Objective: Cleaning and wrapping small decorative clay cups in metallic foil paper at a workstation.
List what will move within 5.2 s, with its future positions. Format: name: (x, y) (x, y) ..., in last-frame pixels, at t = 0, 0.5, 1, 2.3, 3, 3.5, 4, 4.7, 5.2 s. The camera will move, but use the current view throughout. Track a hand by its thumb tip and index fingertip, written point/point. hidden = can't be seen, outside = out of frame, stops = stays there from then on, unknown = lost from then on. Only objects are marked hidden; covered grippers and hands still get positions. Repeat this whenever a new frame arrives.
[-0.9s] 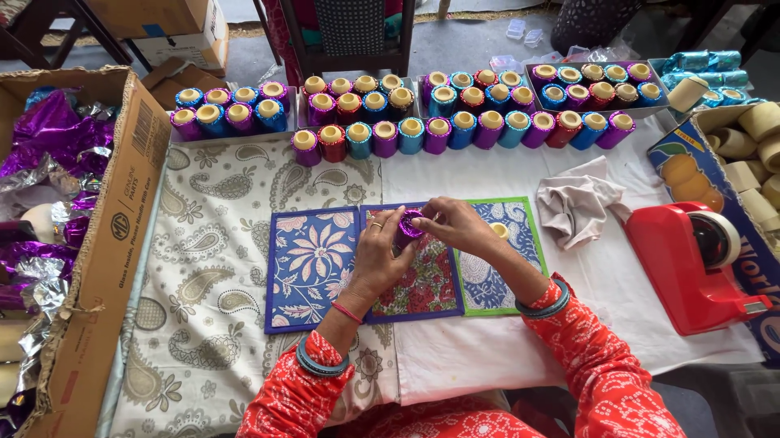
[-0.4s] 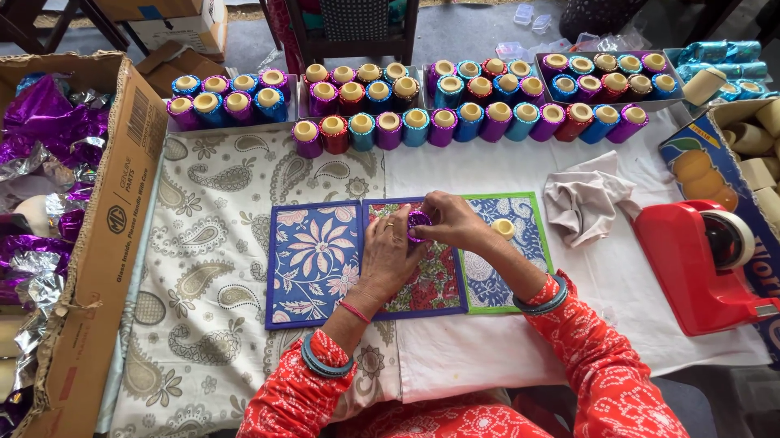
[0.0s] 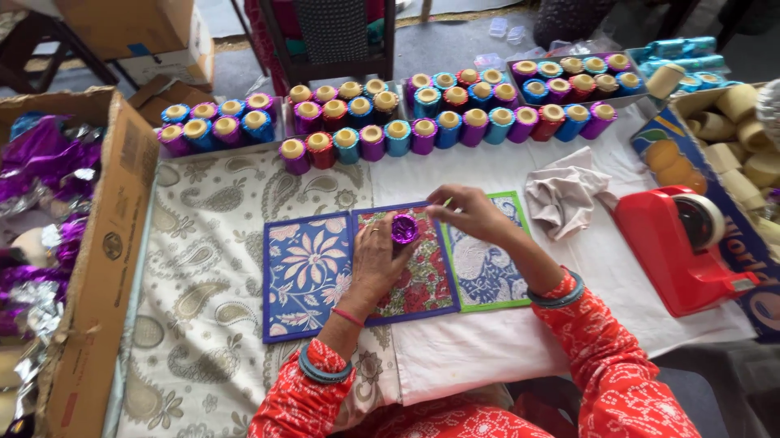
small round cream lid: (489, 226) (490, 227) (413, 229) (398, 229) (397, 230) (397, 229) (404, 227) stops
right hand: (427, 217)/(430, 210) (486, 240)/(485, 219) (417, 241)/(411, 217) (405, 240)/(405, 225) (410, 241)/(407, 228) (414, 239)/(406, 229) (419, 228)/(421, 214) (424, 237)/(409, 218) (422, 238)/(411, 221)

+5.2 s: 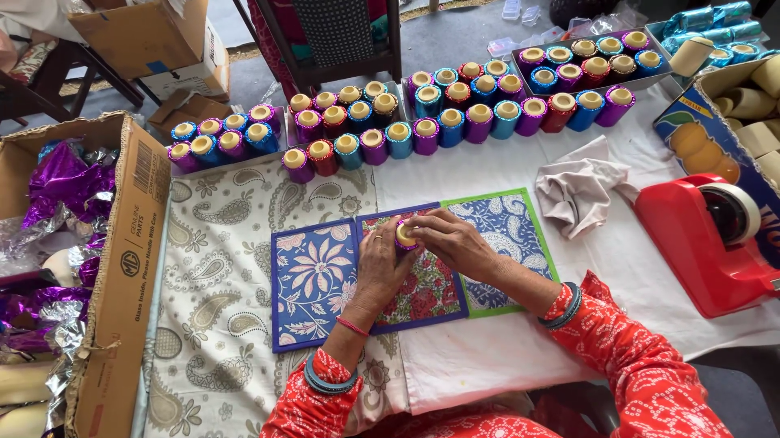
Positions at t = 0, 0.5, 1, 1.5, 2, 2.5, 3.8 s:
right hand: (421, 245)/(409, 230) (420, 247)/(409, 231) (420, 246)/(411, 231) (413, 249)/(401, 232) (432, 250)/(422, 213) (427, 258)/(421, 212) (436, 239)/(422, 212)

